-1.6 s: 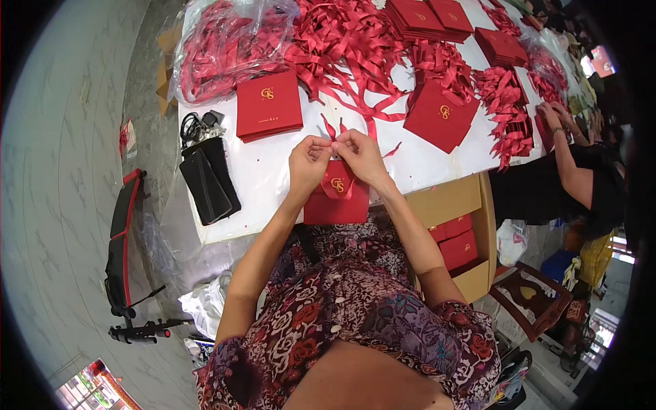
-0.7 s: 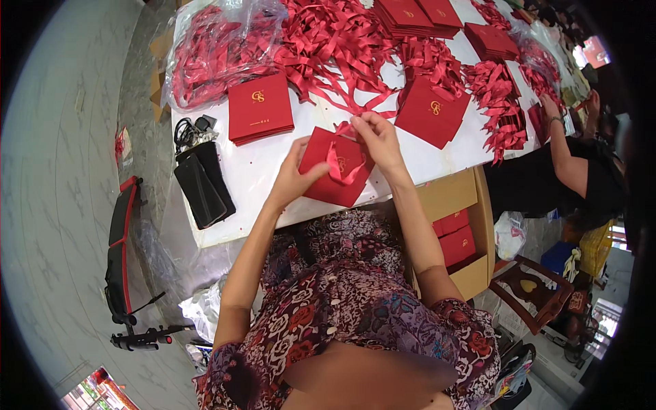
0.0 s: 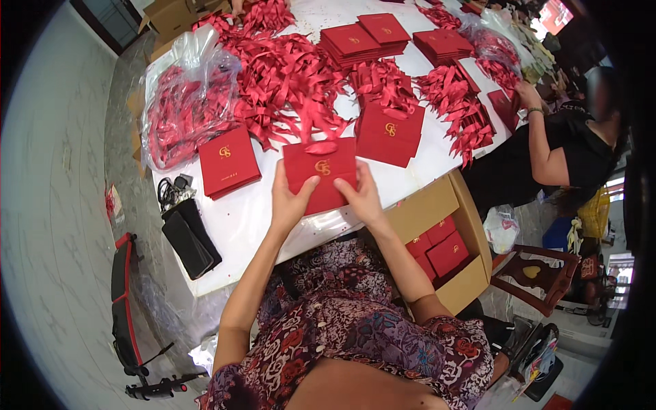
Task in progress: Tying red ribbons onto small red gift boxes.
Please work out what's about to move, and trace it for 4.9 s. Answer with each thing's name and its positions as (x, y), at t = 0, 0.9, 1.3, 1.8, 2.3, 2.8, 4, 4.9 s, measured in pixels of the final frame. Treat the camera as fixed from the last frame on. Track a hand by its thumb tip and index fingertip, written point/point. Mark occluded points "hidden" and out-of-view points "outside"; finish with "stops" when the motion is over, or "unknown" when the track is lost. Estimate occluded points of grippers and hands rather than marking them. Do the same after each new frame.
red gift bag with gold logo: (322, 175) (390, 130) (390, 126) (404, 122) (403, 128) stops
red gift bag with gold logo: (228, 160) (228, 160) (228, 160) (228, 160) (227, 159) (265, 200) (279, 213) (290, 224)
red satin ribbon: (322, 164) (322, 164) (322, 164) (321, 165) (320, 166) (301, 187) (292, 189) (338, 220)
stack of red gift bags with ribbon handles: (390, 129) (383, 125) (385, 119) (395, 115) (394, 122) stops
left hand: (316, 177)/(300, 157) (325, 158)/(313, 138) (368, 143)/(354, 119) (344, 171)/(342, 146) (246, 185)/(238, 161) (270, 228)/(278, 208) (300, 207)/(307, 206) (290, 208)/(279, 191)
right hand: (336, 178)/(347, 158) (394, 140)/(421, 126) (393, 131)/(415, 116) (411, 128)/(429, 120) (334, 187)/(337, 172) (325, 219)/(321, 217) (305, 205)/(305, 199) (296, 198)/(299, 193)

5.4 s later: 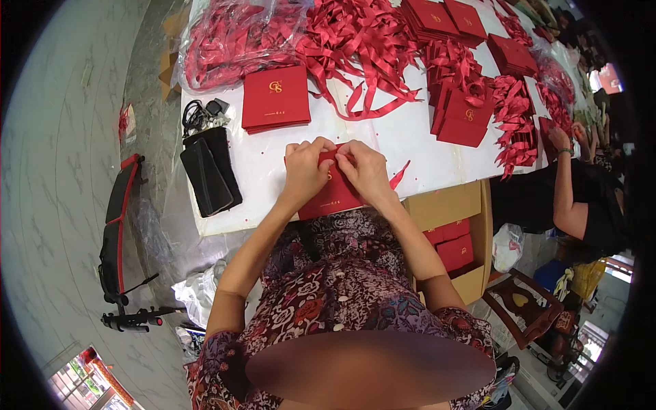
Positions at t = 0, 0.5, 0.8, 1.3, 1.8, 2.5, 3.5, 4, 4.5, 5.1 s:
red gift bag with gold logo: (328, 184) (314, 180) (314, 180) (316, 178) (319, 172) (319, 172) (330, 181) (333, 178) (334, 192) (325, 191)
red satin ribbon: (392, 184) (361, 204) (359, 201) (348, 168) (348, 162) (348, 155) (370, 170) (340, 161) (342, 197) (333, 190)
left hand: (330, 159)/(330, 148) (336, 163)/(342, 159) (337, 163)/(338, 159) (323, 150)/(318, 144) (350, 182)/(351, 179) (317, 174)/(315, 159) (309, 160)/(309, 153) (319, 155)/(310, 151) (330, 168)/(327, 162) (312, 157)/(308, 152)
right hand: (338, 157)/(345, 152) (345, 158)/(350, 166) (340, 151)/(340, 158) (363, 182)/(368, 171) (355, 151)/(347, 151) (319, 172)/(322, 166) (320, 161)/(326, 160) (324, 163)/(325, 156) (331, 157)/(329, 161) (344, 121)/(344, 123)

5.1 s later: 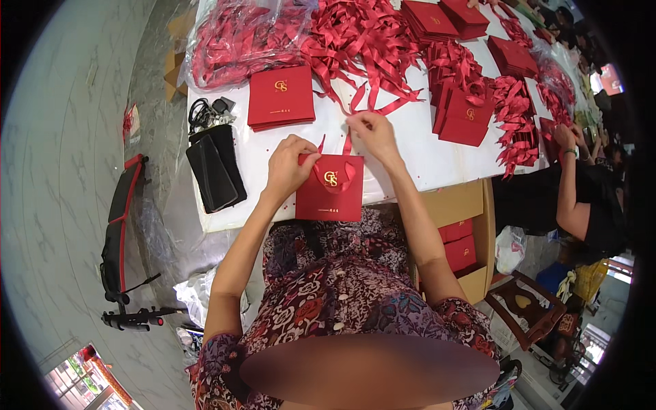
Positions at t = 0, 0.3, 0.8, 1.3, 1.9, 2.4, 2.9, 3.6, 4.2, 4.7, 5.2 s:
red gift bag with gold logo: (330, 188) (330, 188) (336, 187) (337, 161) (319, 170) (327, 175) (326, 175) (332, 176) (329, 180) (332, 187) (324, 182)
red satin ribbon: (337, 188) (340, 187) (346, 189) (355, 174) (355, 132) (330, 123) (327, 123) (328, 121) (325, 126) (323, 129) (335, 126)
red satin ribbon: hidden hidden hidden (363, 109) (366, 111) (364, 116) (333, 170) (354, 183) (352, 188) (353, 187) (361, 190)
left hand: (317, 154)/(313, 150) (324, 143)/(316, 141) (331, 138)/(330, 139) (311, 160)/(305, 143) (313, 194)/(308, 170) (345, 194)/(341, 164) (330, 137)/(342, 140) (333, 152)/(329, 139) (336, 157)/(335, 150) (332, 156)/(335, 148) (336, 158)/(345, 154)
right hand: (348, 119)/(348, 122) (344, 133)/(356, 137) (337, 136)/(336, 135) (374, 116)/(367, 119) (373, 113)/(368, 118) (372, 119)/(378, 122) (344, 193)/(350, 186) (359, 154)/(357, 152) (347, 158)/(352, 156) (343, 157)/(348, 152) (349, 151)/(354, 157)

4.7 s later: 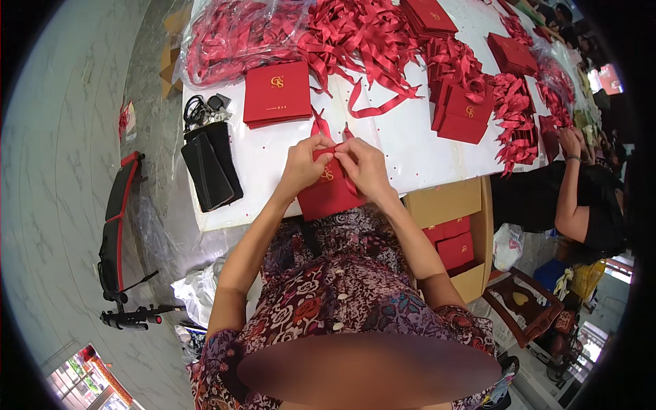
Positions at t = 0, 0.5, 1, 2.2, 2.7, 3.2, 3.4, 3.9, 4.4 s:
red gift bag with gold logo: (329, 184) (321, 180) (326, 181) (320, 179) (317, 177) (318, 180) (321, 179) (326, 182) (334, 189)
red satin ribbon: (351, 184) (358, 187) (355, 161) (330, 140) (316, 181) (313, 187) (314, 188) (321, 189) (332, 196)
left hand: (329, 153)/(331, 145) (333, 155)/(342, 151) (346, 160)/(342, 154) (326, 139)/(335, 147) (307, 160)/(301, 147) (297, 160)/(297, 151) (300, 158)/(301, 152) (313, 158)/(309, 151) (322, 166)/(327, 161)
right hand: (340, 154)/(345, 149) (346, 148)/(351, 154) (351, 121)/(352, 125) (332, 133)/(326, 130) (325, 150)/(324, 148) (310, 159)/(315, 157) (310, 160)/(317, 158) (324, 154)/(323, 149) (331, 157)/(328, 160)

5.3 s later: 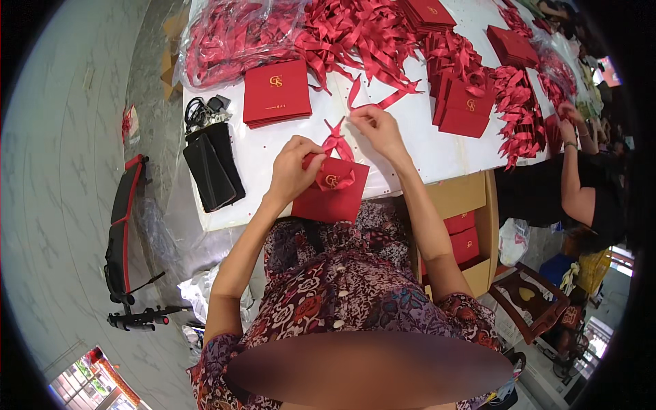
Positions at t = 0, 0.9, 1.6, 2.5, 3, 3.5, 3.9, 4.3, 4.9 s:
red gift bag with gold logo: (330, 190) (340, 190) (340, 186) (339, 186) (340, 180) (360, 166) (357, 134) (468, 115) (463, 120)
red satin ribbon: (336, 183) (338, 182) (342, 179) (340, 178) (345, 173) (386, 113) (357, 104) hidden hidden
left hand: (322, 156)/(321, 149) (326, 140)/(323, 136) (341, 140)/(336, 132) (332, 135)/(324, 134) (341, 134)/(338, 131) (350, 175)/(342, 145) (354, 148)/(341, 125) (333, 123)/(329, 96) (293, 127)/(298, 101)
right hand: (352, 121)/(351, 123) (343, 139)/(343, 137) (342, 136)/(338, 137) (344, 131)/(344, 131) (347, 130)/(344, 128) (389, 92)/(385, 94) (392, 125)/(403, 111) (476, 120)/(495, 124) (390, 120)/(396, 103)

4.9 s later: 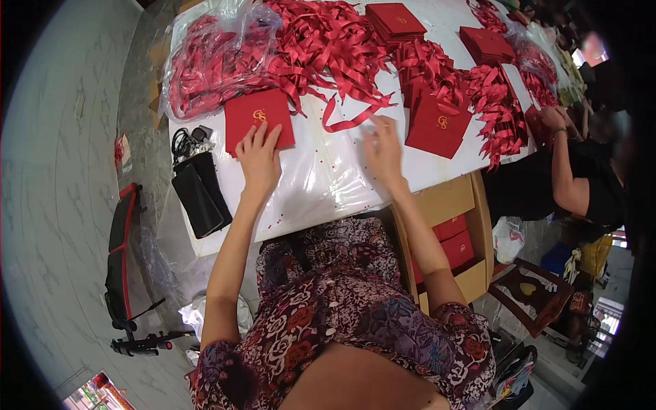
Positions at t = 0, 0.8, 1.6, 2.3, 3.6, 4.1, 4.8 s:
red gift bag with gold logo: (260, 123) (300, 189) (304, 197) (304, 198) (299, 194) (299, 194) (306, 196)
red satin ribbon: (346, 125) (332, 139) (322, 149) (323, 196) (272, 165) (263, 190) (271, 211)
left hand: (276, 151)/(278, 126) (306, 186)/(296, 161) (306, 179)/(304, 166) (307, 178)/(313, 169) (305, 146)/(317, 157) (299, 158)/(307, 161) (288, 183)/(283, 167)
right hand: (367, 136)/(373, 119) (326, 165)/(337, 162) (315, 169)/(319, 168) (322, 166)/(325, 169) (304, 188)/(300, 186) (303, 151)/(301, 148) (296, 176)/(302, 173)

